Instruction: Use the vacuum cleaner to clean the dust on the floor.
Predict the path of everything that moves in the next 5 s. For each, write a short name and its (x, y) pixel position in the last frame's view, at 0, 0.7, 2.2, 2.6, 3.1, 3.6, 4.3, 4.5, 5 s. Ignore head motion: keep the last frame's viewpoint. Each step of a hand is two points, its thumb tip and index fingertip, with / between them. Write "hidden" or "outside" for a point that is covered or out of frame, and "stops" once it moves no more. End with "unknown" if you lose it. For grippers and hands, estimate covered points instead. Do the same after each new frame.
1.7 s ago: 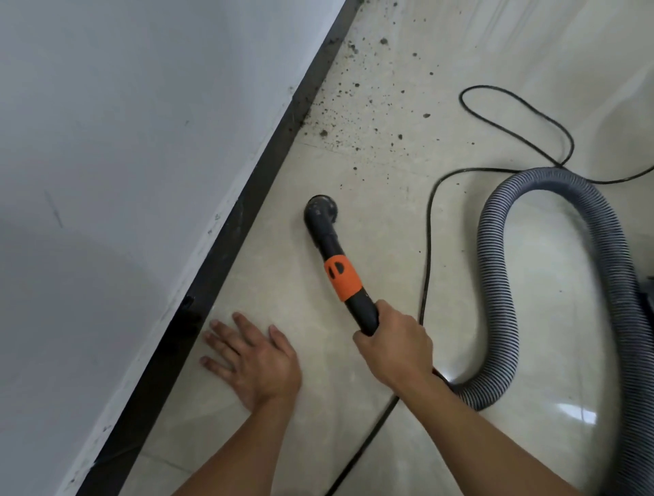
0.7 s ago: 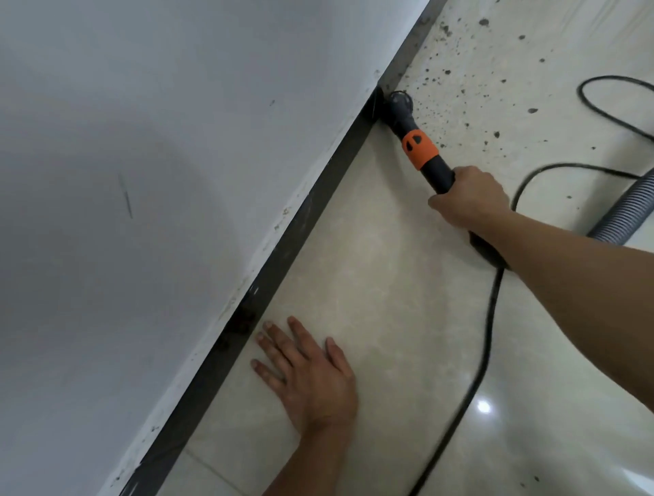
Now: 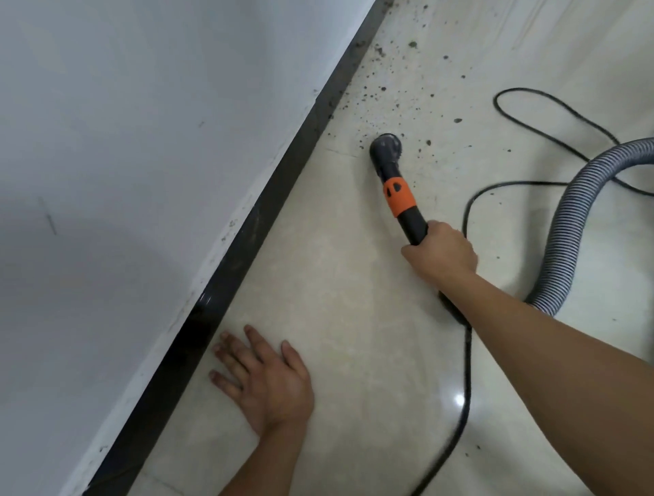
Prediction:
black vacuum wand with orange collar and hose: (400, 196) (381, 253) (424, 209) (421, 186) (436, 336) (517, 386) outside hidden hidden
left hand: (282, 348)/(247, 337) (282, 349)/(247, 337) (296, 350)/(258, 338) (296, 350)/(259, 339) (294, 349)/(257, 335) (300, 349)/(266, 330) (439, 449)/(405, 442) unknown
right hand: (411, 249)/(419, 240) (396, 307)/(407, 299) (435, 265)/(445, 258) (428, 239)/(439, 233) (448, 401)/(464, 399) (514, 459)/(528, 459) outside unknown

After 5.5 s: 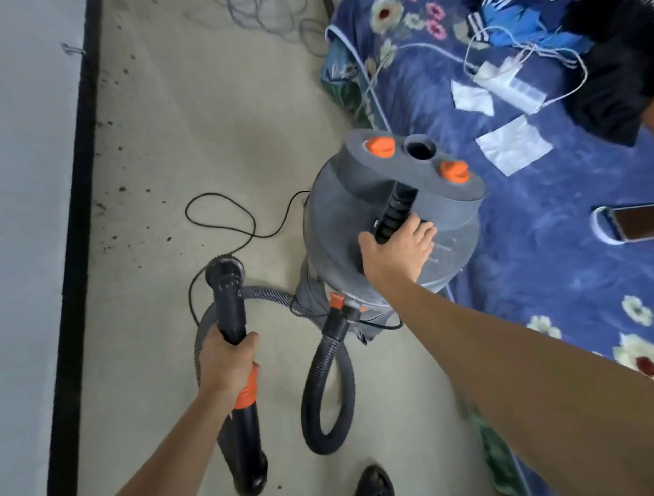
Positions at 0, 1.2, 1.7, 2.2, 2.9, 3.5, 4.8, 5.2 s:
black vacuum wand with orange collar and hose: (243, 387) (247, 130) (248, 92) (177, 138) (209, 274) (245, 328) (229, 301) (263, 329)
grey and steel vacuum cleaner canister: (388, 225) (318, 41) (312, 10) (263, 210) stops
left hand: (250, 337)/(241, 338) (249, 110)/(245, 110) (246, 77)/(242, 78) (171, 120)/(166, 120) (162, 321)/(164, 327) (198, 345)/(190, 344) (212, 354)/(211, 364) (188, 365)/(181, 364)
right hand: (367, 233)/(410, 221) (313, 4)/outside outside (220, 106)/(236, 130) (241, 295)/(242, 289) (268, 333)/(272, 328) (257, 316)/(257, 310) (292, 328)/(289, 325)

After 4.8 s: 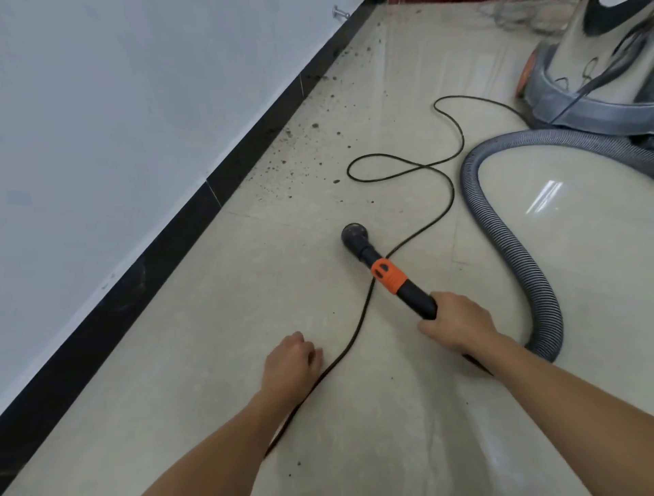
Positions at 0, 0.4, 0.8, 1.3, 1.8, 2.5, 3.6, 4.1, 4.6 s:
black vacuum wand with orange collar and hose: (388, 275) (423, 357) (380, 286) (407, 244) (382, 199) (377, 217) (301, 270) (314, 208) (293, 185)
left hand: (318, 348)/(307, 363) (277, 343)/(268, 336) (281, 342)/(271, 330) (302, 310)/(283, 294) (311, 266)/(283, 255) (299, 286)/(274, 276) (241, 326)/(214, 324) (252, 285)/(222, 280) (251, 263)/(225, 260)
right hand: (423, 325)/(429, 316) (491, 392)/(488, 382) (418, 331)/(419, 320) (429, 288)/(433, 279) (405, 236)/(407, 229) (404, 251)/(409, 245) (337, 297)/(340, 288) (331, 238)/(338, 228) (307, 209)/(314, 203)

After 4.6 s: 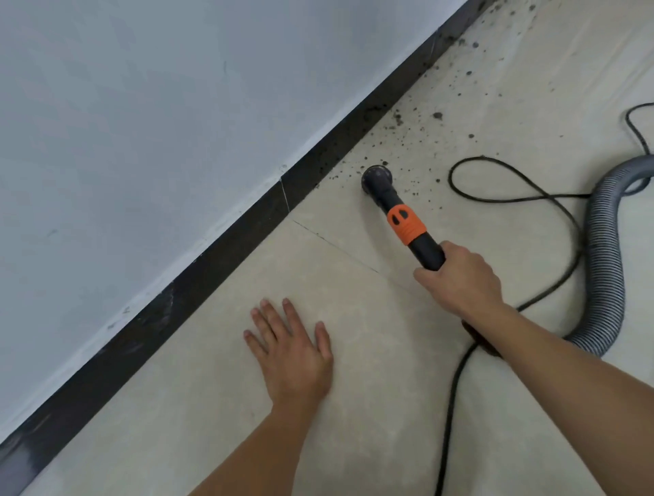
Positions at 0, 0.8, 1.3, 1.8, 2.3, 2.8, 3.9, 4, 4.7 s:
black vacuum wand with orange collar and hose: (407, 224) (361, 242) (374, 232) (479, 273) (445, 260) (435, 229) (411, 194) (385, 205) (418, 129)
left hand: (316, 324)/(280, 302) (315, 324)/(281, 303) (315, 324)/(281, 303) (318, 324)/(292, 296) (353, 252)/(330, 230) (352, 252)/(330, 232) stops
right hand: (418, 269)/(431, 262) (392, 278)/(400, 266) (404, 267)/(411, 257) (495, 329)/(511, 325) (463, 310)/(475, 302) (448, 274)/(466, 269) (426, 234)/(439, 228) (406, 242)/(418, 235) (424, 168)/(436, 161)

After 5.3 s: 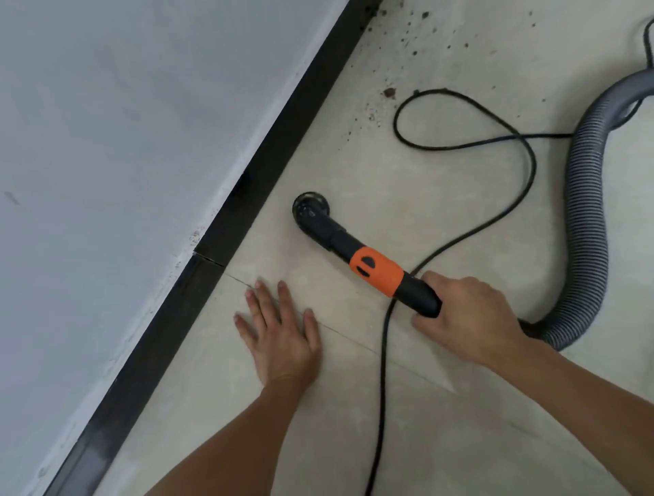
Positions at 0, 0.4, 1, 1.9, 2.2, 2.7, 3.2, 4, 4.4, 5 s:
black vacuum wand with orange collar and hose: (377, 271) (441, 295) (522, 211) (625, 167) (556, 221) (567, 134) (474, 109) (442, 114) (424, 185) (543, 153)
left hand: (304, 311)/(276, 284) (304, 311)/(276, 283) (305, 310)/(281, 281) (336, 256)/(302, 248) (336, 255)/(302, 246) (337, 251)/(301, 241) stops
right hand: (412, 311)/(424, 297) (474, 350)/(497, 347) (535, 271)/(559, 268) (591, 235)/(605, 233) (547, 292)/(562, 293) (532, 196)/(542, 194) (453, 168)/(459, 164) (430, 174)/(435, 170) (436, 250)/(443, 245) (519, 216)/(525, 214)

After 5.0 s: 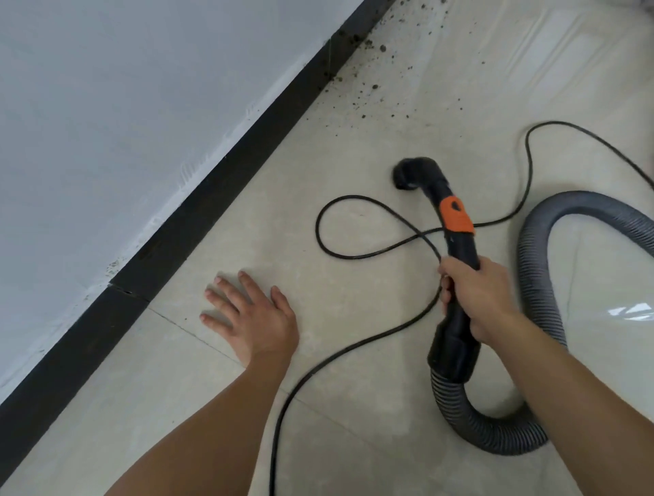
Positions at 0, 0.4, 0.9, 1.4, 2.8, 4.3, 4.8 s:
black vacuum wand with orange collar and hose: (456, 216) (575, 321) (517, 328) (534, 400) (450, 155) (365, 123) (528, 168)
left hand: (271, 291)/(237, 277) (272, 292)/(237, 278) (270, 296)/(240, 280) (271, 296)/(240, 281) (271, 291)/(237, 272) (317, 187)/(292, 171) (317, 189)/(293, 171)
right hand: (437, 269)/(442, 268) (526, 371)/(541, 377) (489, 392)/(500, 393) (507, 480)/(518, 488) (427, 207)/(431, 207) (370, 171)/(376, 168) (500, 213)/(505, 215)

